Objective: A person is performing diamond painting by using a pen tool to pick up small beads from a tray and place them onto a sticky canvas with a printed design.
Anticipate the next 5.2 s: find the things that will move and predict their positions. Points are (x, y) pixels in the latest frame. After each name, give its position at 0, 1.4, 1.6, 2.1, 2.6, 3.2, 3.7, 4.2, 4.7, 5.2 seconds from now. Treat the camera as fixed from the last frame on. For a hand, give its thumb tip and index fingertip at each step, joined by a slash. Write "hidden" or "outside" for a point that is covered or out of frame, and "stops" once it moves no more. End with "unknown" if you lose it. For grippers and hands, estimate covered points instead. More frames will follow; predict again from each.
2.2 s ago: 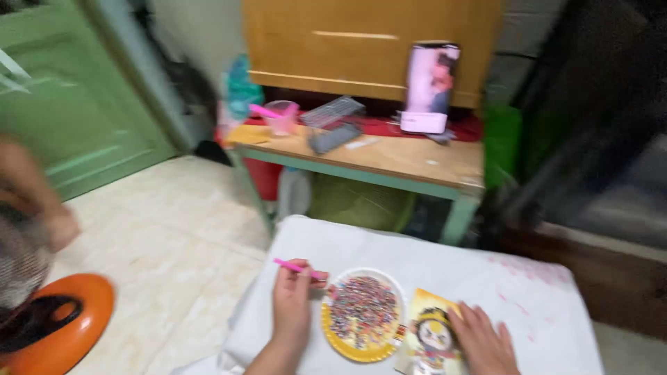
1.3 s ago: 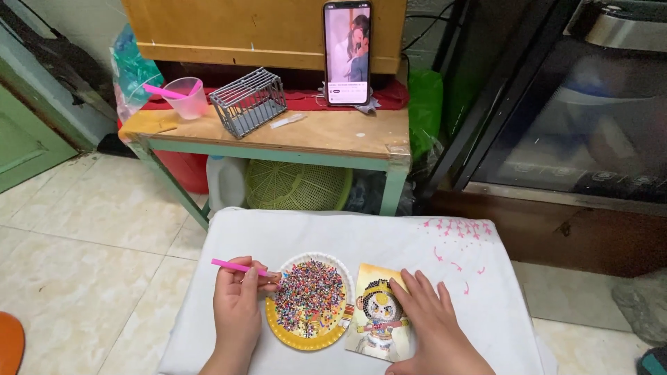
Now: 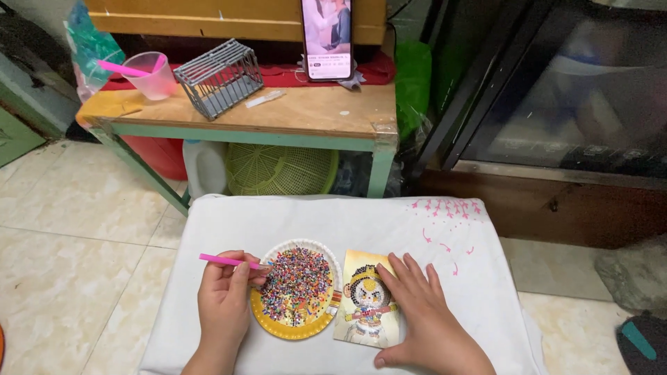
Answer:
pink diamond painting pen: (232, 261) (238, 268) (238, 265) (261, 269) (282, 278) (286, 278) (275, 275) (347, 314) (354, 312) (297, 294)
left hand: (244, 263)/(245, 256) (252, 271)/(249, 262) (254, 269)/(250, 261) (271, 273)/(272, 267) (288, 280)/(296, 277) (290, 280)/(298, 275) (283, 277)/(290, 272) (354, 313)/(360, 308) (360, 311)/(364, 309) (313, 292)/(323, 287)
right hand: (372, 369)/(379, 266) (372, 360)/(375, 269) (374, 359)/(376, 268) (375, 358)/(374, 267) (375, 356)/(374, 264) (376, 355)/(373, 264) (376, 355)/(374, 265) (373, 351)/(376, 264) stops

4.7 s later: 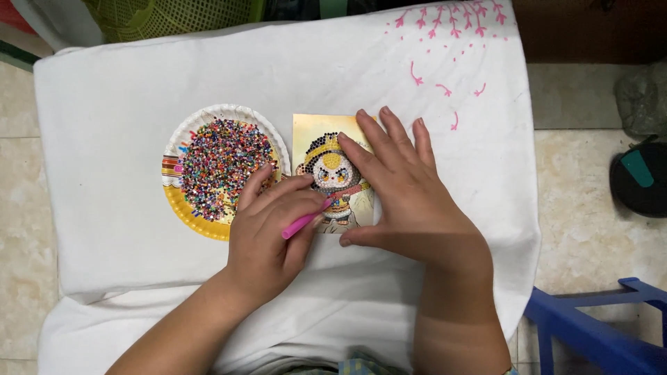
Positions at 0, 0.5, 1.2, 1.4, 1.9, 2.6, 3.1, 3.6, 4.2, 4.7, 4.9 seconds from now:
pink diamond painting pen: (307, 218) (215, 211) (204, 178) (210, 181) (211, 181) (214, 182) (213, 183) (210, 186) (224, 187) stops
left hand: (316, 214)/(321, 211) (239, 205)/(256, 192) (218, 183)/(222, 173) (221, 185)/(225, 179) (223, 184)/(227, 178) (225, 185)/(228, 179) (226, 187)/(227, 181) (223, 189)/(222, 178) (236, 190)/(237, 182) stops

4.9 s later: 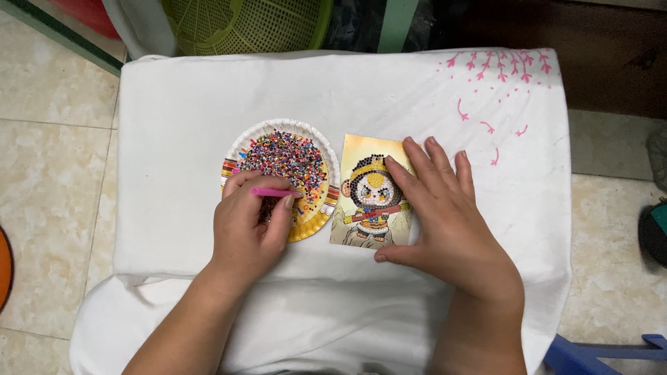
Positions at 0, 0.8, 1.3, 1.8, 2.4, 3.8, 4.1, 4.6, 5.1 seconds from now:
pink diamond painting pen: (275, 193) (248, 184) (240, 192) (237, 193) (241, 197) (251, 195) (250, 197) (234, 189) (227, 194)
left hand: (286, 196)/(291, 192) (262, 186)/(261, 180) (254, 196)/(250, 191) (251, 198)/(247, 193) (254, 201)/(252, 198) (261, 199)/(261, 186) (262, 201)/(261, 188) (250, 197)/(245, 183) (243, 200)/(238, 188)

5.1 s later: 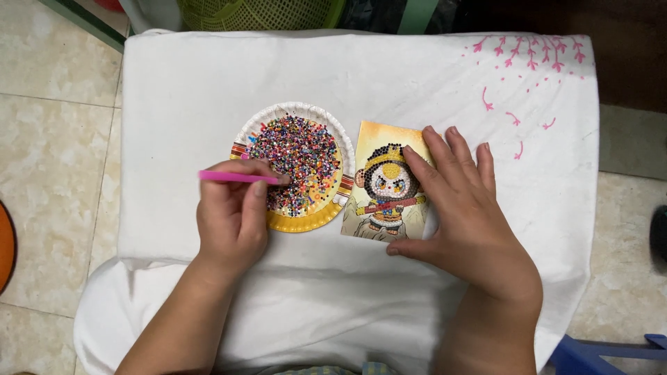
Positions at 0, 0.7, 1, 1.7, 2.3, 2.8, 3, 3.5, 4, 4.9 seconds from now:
pink diamond painting pen: (241, 178) (264, 179) (259, 180) (262, 180) (253, 178) (371, 221) (379, 217) (382, 213) (357, 209) (281, 164)
left hand: (257, 185)/(252, 172) (274, 183)/(279, 178) (272, 184)/(278, 178) (274, 186)/(277, 179) (270, 186)/(267, 174) (380, 219)/(386, 211) (388, 214)/(394, 210) (389, 211)/(394, 206) (374, 207)/(377, 206) (298, 175)/(293, 159)

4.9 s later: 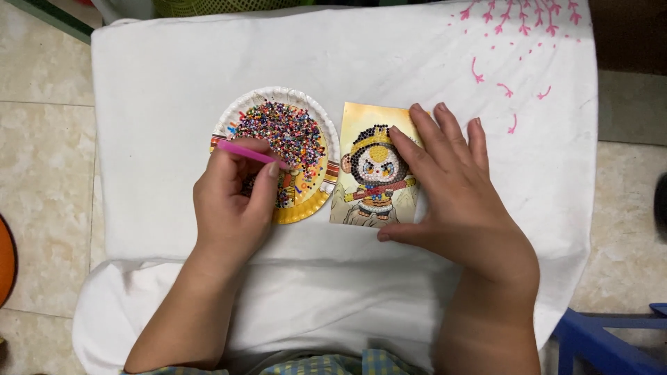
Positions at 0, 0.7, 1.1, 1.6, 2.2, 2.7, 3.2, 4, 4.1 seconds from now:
pink diamond painting pen: (253, 155) (264, 171) (359, 204) (363, 199) (350, 201) (363, 203) (335, 208) (261, 150) (269, 153)
left hand: (273, 166)/(266, 149) (282, 178)/(274, 164) (369, 203)/(373, 193) (370, 198)/(375, 191) (364, 199)/(372, 194) (372, 198)/(377, 198) (356, 200)/(365, 193) (282, 158)/(276, 147) (285, 160)/(281, 148)

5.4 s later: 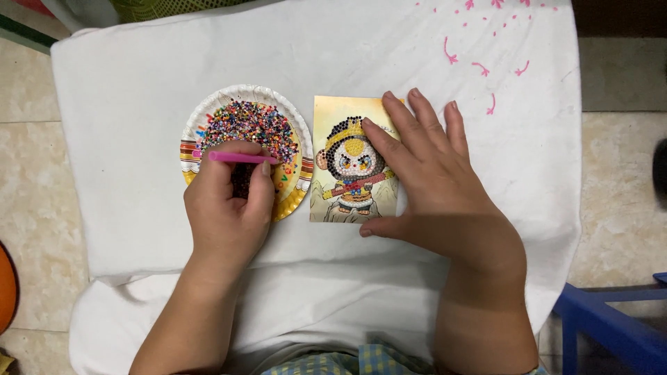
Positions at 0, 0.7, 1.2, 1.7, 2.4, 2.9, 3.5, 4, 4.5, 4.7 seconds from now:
pink diamond painting pen: (243, 158) (269, 186) (332, 198) (332, 197) (184, 147) (184, 142) (167, 144) (192, 149) (202, 160) (302, 187)
left hand: (263, 163)/(257, 151) (294, 186)/(293, 177) (339, 190)/(346, 190) (342, 191)/(347, 188) (212, 152)/(197, 142) (208, 150)/(196, 139) (193, 151)/(183, 140) (216, 163)/(208, 147) (229, 169)/(217, 153) (319, 191)/(322, 181)

